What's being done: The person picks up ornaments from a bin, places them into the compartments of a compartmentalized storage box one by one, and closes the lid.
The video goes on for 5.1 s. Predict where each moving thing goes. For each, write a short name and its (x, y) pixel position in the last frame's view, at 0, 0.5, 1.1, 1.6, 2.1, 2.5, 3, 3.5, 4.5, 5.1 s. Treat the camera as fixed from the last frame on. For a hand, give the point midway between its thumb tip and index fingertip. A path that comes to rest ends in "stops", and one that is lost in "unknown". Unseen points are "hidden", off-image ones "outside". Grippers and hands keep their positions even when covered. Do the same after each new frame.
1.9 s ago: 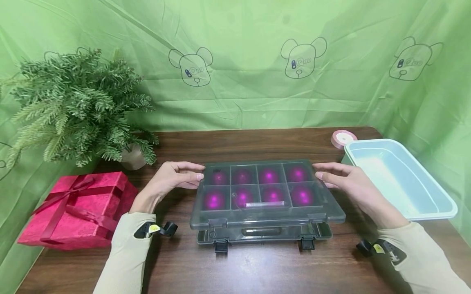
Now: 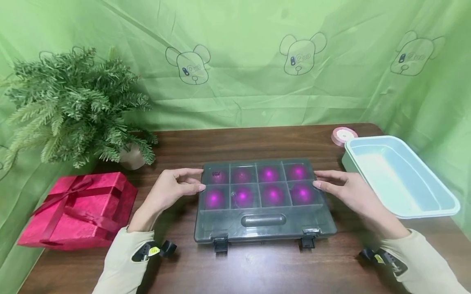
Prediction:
gray translucent compartment storage box: (262, 200) (261, 198) (260, 198) (258, 195) (254, 184) (252, 174) (251, 164) (250, 157) (249, 146) (248, 143)
left hand: (201, 181) (200, 180) (200, 183) (200, 179) (199, 170) (198, 161) (199, 151) (200, 143) (200, 134) (200, 131)
right hand: (315, 178) (315, 179) (314, 181) (312, 179) (306, 168) (302, 159) (298, 149) (295, 141) (291, 131) (290, 128)

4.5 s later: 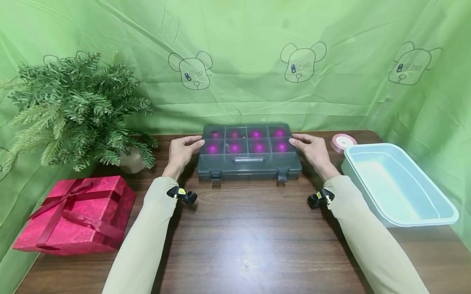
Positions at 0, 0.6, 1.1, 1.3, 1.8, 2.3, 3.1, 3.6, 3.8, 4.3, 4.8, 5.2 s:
left hand: (200, 139) (201, 136) (200, 135) (200, 134) (199, 146) (197, 155) (197, 159) (198, 161) (199, 163) (205, 169) (206, 167) (207, 165)
right hand: (291, 137) (290, 134) (290, 132) (293, 131) (299, 142) (300, 151) (298, 156) stops

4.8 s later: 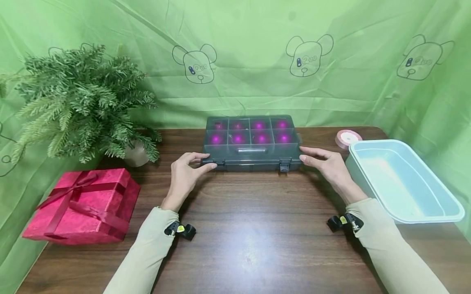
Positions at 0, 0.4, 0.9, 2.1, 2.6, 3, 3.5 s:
right hand: (302, 152) (302, 153) (302, 153) (298, 155) (295, 159) (291, 162) (288, 165)

